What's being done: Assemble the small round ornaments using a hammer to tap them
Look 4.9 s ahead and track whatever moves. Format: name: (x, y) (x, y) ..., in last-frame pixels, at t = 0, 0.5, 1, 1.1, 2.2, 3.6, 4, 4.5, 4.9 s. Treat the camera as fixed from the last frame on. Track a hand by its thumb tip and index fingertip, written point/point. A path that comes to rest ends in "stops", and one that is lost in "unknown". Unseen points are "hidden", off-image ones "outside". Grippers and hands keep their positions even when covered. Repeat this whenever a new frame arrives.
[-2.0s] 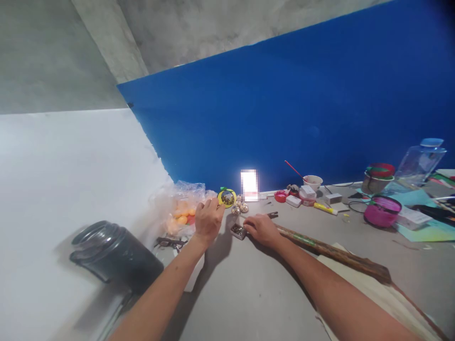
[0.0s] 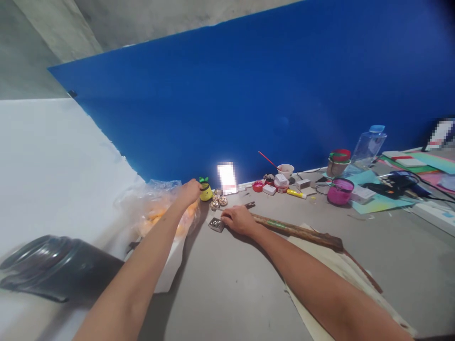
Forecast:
claw hammer with wooden handle: (290, 230) (290, 230) (290, 230) (290, 230) (290, 230) (256, 198) (255, 205) (254, 204) (251, 202)
small round gold ornament: hidden hidden hidden hidden (215, 229) (210, 219) stops
left hand: (200, 191)/(202, 193) (212, 220)/(213, 226) (219, 225)/(216, 231) (217, 225)/(215, 230) (217, 223)/(217, 228) (217, 222)/(214, 214) (218, 224)/(214, 213) (219, 221)/(215, 218) (219, 222)/(217, 214)
right hand: (222, 217)/(222, 220) (224, 217)/(222, 217) (223, 220)/(222, 221) (223, 220)/(221, 221) (217, 222)/(215, 223) (235, 197)/(235, 194) (229, 204)/(231, 205) stops

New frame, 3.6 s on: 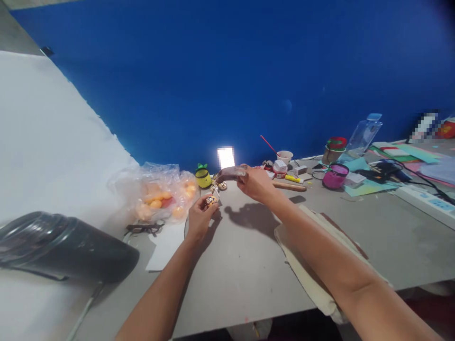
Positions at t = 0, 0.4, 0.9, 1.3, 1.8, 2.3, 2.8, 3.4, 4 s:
claw hammer with wooden handle: (260, 179) (259, 185) (260, 183) (257, 182) (288, 197) (280, 206) stops
small round gold ornament: (211, 201) (211, 201) (215, 202) (215, 201) (218, 203) (215, 216) (213, 211) (221, 208) (214, 207)
left hand: (218, 204)/(214, 197) (220, 206)/(215, 196) (221, 203)/(215, 201) (222, 203)/(218, 196) (224, 207)/(221, 196) (220, 219)/(221, 217) (219, 207)/(216, 208) (221, 210)/(223, 200) (224, 213)/(219, 201)
right hand: (237, 180)/(236, 178) (231, 186)/(232, 188) (231, 188)/(232, 188) (233, 185)/(234, 185) (251, 186)/(247, 179) (251, 194)/(254, 186) (217, 211)/(219, 211) (225, 201)/(225, 198) (223, 202)/(226, 200)

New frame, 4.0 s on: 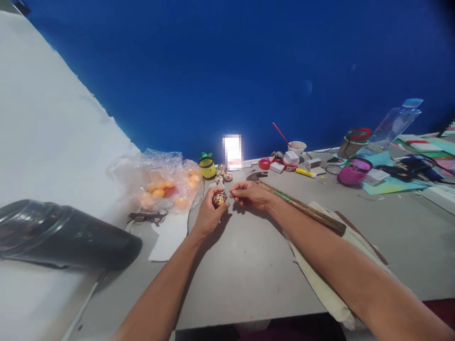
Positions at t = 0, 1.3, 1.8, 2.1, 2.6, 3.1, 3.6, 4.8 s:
left hand: (229, 205)/(224, 193) (229, 205)/(227, 203) (228, 206)/(225, 205) (227, 205)/(225, 205) (225, 203)/(224, 202) (226, 206)/(225, 205) stops
right hand: (229, 194)/(232, 192) (223, 205)/(226, 203) (223, 205)/(226, 203) (223, 205)/(226, 203) (223, 204)/(226, 202) (224, 203)/(226, 202) (223, 205)/(225, 203) (224, 207)/(225, 206)

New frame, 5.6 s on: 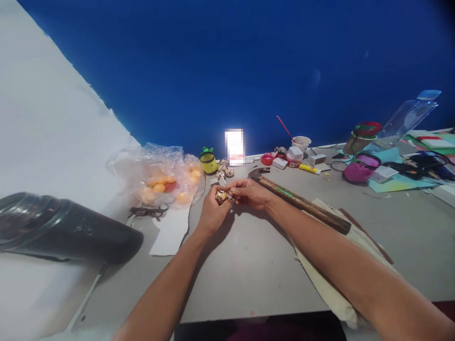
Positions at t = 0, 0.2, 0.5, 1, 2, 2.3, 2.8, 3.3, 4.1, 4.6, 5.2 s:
small round gold ornament: (222, 196) (223, 194) (221, 197) (220, 196) (223, 200) (223, 201) (224, 202) (224, 203) (226, 202) (227, 204) (225, 197)
left hand: (231, 199)/(227, 193) (231, 199)/(228, 188) (232, 199)/(223, 193) (231, 199)/(225, 192) (229, 205)/(228, 200) (228, 205)/(228, 202) (229, 205)/(228, 204) (224, 209)/(227, 205) (233, 206)/(232, 204) (235, 207)/(235, 201) (223, 189)/(231, 187)
right hand: (229, 193)/(226, 190) (230, 190)/(229, 190) (230, 189)/(232, 190) (226, 194)/(229, 194) (224, 201)/(228, 201) (225, 202)/(226, 201) (225, 204)/(227, 203) (225, 206)/(226, 205) (224, 196)/(228, 197) (224, 198)/(230, 198) (250, 180)/(255, 175)

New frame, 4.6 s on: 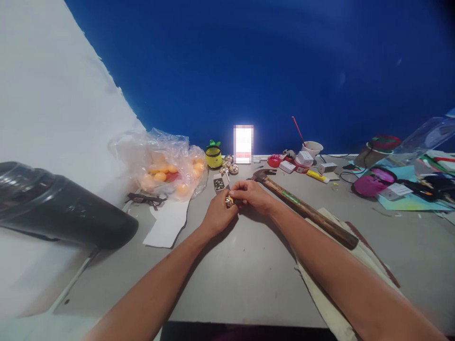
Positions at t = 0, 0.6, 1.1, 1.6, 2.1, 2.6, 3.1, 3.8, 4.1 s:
claw hammer with wooden handle: (300, 206) (302, 207) (300, 203) (278, 180) (286, 176) (281, 183) (291, 180) stops
small round gold ornament: (229, 201) (229, 193) (225, 194) (223, 193) (226, 195) (225, 188) (223, 190) (224, 191) (225, 194)
left hand: (237, 205)/(237, 199) (227, 185)/(235, 184) (229, 188)/(231, 184) (237, 198)/(231, 192) (235, 202)/(234, 189) (233, 195)/(231, 183) (230, 198)/(228, 183) (238, 195)/(233, 194) (240, 199)/(233, 195)
right hand: (228, 195)/(233, 195) (254, 180)/(260, 175) (260, 182)/(267, 176) (243, 172)/(242, 167) (244, 175)/(241, 170) (247, 169)/(246, 165) (246, 172)/(247, 171) (241, 174)/(240, 164) (242, 174)/(241, 163)

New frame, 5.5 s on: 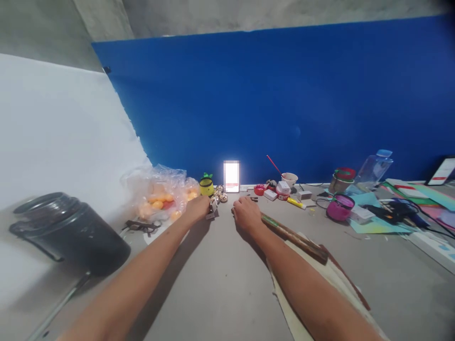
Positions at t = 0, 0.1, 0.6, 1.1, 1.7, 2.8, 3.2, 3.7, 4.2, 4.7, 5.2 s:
left hand: (208, 212)/(207, 213) (209, 211)/(208, 212) (209, 210)/(207, 212) (209, 208)/(207, 211) (208, 204)/(206, 205) (227, 221)/(225, 212) (228, 218)/(228, 217) (230, 221)/(230, 214) (229, 223)/(231, 214) (227, 223)/(228, 211) (229, 223)/(227, 211)
right hand: (234, 208)/(235, 208) (236, 208)/(237, 208) (235, 207)/(237, 209) (239, 206)/(239, 208) (239, 205)/(239, 208) (225, 209)/(228, 209) (225, 214)/(227, 214) (227, 214)/(230, 215) (229, 214)/(232, 214) (232, 211)/(235, 212) (233, 210)/(234, 210)

